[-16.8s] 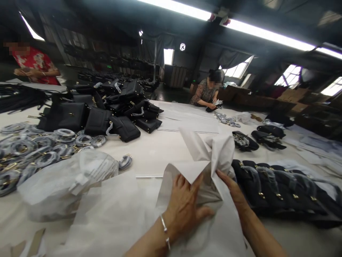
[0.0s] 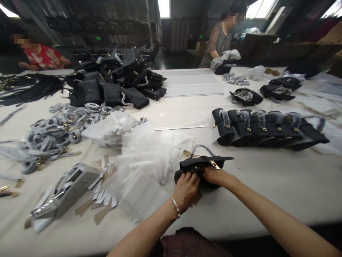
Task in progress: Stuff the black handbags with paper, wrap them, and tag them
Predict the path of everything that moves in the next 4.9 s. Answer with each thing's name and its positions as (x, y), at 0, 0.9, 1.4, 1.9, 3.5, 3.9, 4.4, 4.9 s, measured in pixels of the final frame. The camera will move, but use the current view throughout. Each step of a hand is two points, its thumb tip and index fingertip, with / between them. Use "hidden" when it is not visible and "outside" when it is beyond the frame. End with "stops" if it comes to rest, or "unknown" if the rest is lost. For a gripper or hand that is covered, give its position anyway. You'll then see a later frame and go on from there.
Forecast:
coiled plastic-wrapped shoulder strap: hidden hidden (191, 155) (186, 146) hidden hidden hidden hidden
black flap handbag with gold clasp: (202, 172) (202, 164) (202, 161) stops
large grey-white stuffing paper sheet: (192, 82) (192, 82) (192, 82) (192, 82) hidden (185, 88) (183, 93) (186, 91)
left hand: (198, 183)/(198, 179) (154, 180)/(157, 176) (146, 145)/(151, 144) (172, 121)/(167, 115) (171, 127)/(166, 120) (168, 126)/(166, 119) (162, 116)/(156, 116) (163, 116)/(162, 116)

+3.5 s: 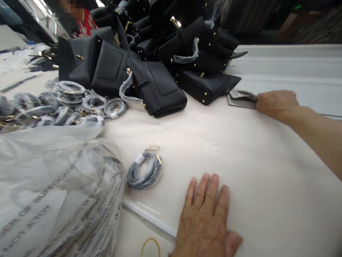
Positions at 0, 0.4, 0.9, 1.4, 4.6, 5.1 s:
left hand: (244, 239)/(229, 190) (235, 229)/(232, 190) (230, 190)/(198, 157) (220, 166)/(212, 159) unknown

